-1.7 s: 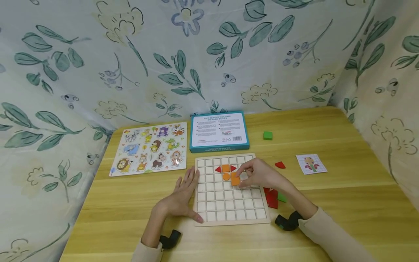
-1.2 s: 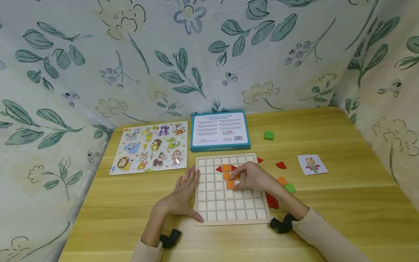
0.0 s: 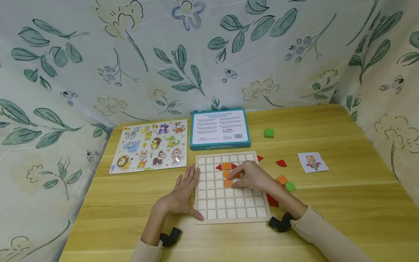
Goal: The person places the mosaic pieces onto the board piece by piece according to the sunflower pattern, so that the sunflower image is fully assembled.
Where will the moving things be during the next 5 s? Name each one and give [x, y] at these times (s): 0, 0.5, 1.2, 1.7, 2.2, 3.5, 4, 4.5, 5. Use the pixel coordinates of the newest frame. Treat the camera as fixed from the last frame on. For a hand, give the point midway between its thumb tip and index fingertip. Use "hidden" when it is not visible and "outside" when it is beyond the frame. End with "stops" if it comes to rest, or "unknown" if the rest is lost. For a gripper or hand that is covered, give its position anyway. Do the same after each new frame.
red triangle tile: [283, 188] [283, 188] [283, 188] [283, 188] [283, 188] [278, 177] [278, 175] [241, 182] [239, 181]
red quarter-circle tile: [276, 183] [276, 183] [276, 183] [276, 182] [277, 179] [271, 170] stops
right hand: [233, 185] [231, 185] [258, 173] [275, 180] [279, 178] [282, 180] [280, 179] [246, 184] [243, 183]

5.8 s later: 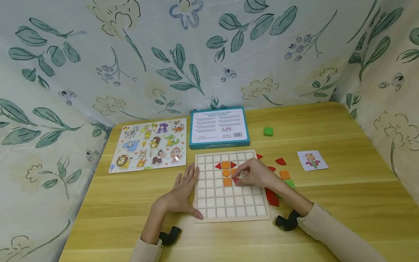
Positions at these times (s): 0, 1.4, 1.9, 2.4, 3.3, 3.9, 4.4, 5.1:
red triangle tile: [259, 156] [259, 156] [259, 156] [259, 157] [262, 160] [264, 163] [242, 170] [220, 183]
right hand: [238, 182] [257, 169] [274, 164] [264, 157] [265, 161] [270, 164] [247, 171] [224, 185]

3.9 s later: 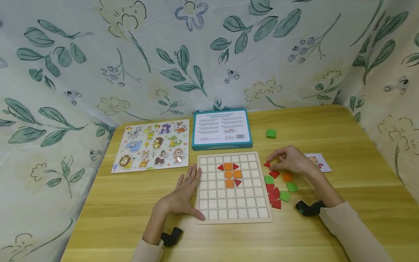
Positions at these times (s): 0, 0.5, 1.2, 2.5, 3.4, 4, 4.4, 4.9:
red triangle tile: [267, 164] [244, 172] [222, 184] stops
right hand: [273, 165] [250, 173] [226, 186] [227, 186] [227, 183] [266, 170] [283, 173] [289, 177]

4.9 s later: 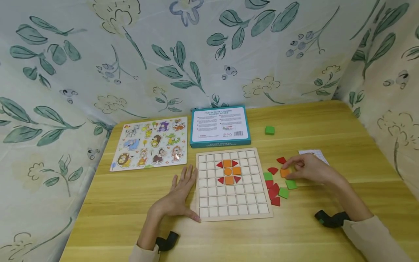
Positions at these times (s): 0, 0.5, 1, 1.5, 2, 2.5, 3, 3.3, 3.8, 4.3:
orange square tile: [285, 172] [283, 169] [241, 168] [223, 170] stops
right hand: [288, 174] [288, 171] [248, 169] [227, 171] [225, 172] [224, 172] [222, 172] [233, 169] [272, 170] [278, 171]

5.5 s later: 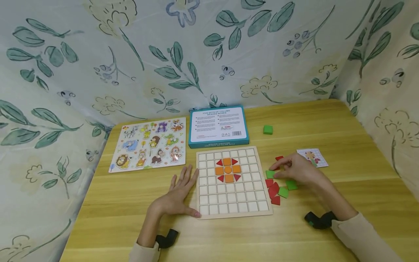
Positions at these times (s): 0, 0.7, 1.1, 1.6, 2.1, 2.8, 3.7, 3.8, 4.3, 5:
green square tile: [270, 174] [272, 171] [273, 170] [258, 172] [234, 184] [232, 186] stops
right hand: [275, 174] [276, 173] [278, 172] [263, 175] [238, 185] [236, 188] [233, 188] [237, 186] [274, 168] [292, 184]

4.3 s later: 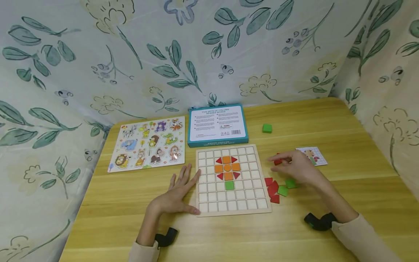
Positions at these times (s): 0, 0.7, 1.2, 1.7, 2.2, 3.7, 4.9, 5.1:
green square tile: [291, 183] [290, 183] [284, 177] [281, 176] [281, 176] [231, 197] stops
right hand: [273, 167] [291, 182] [290, 179] [286, 175] [288, 177] [235, 199] [231, 198] [232, 196]

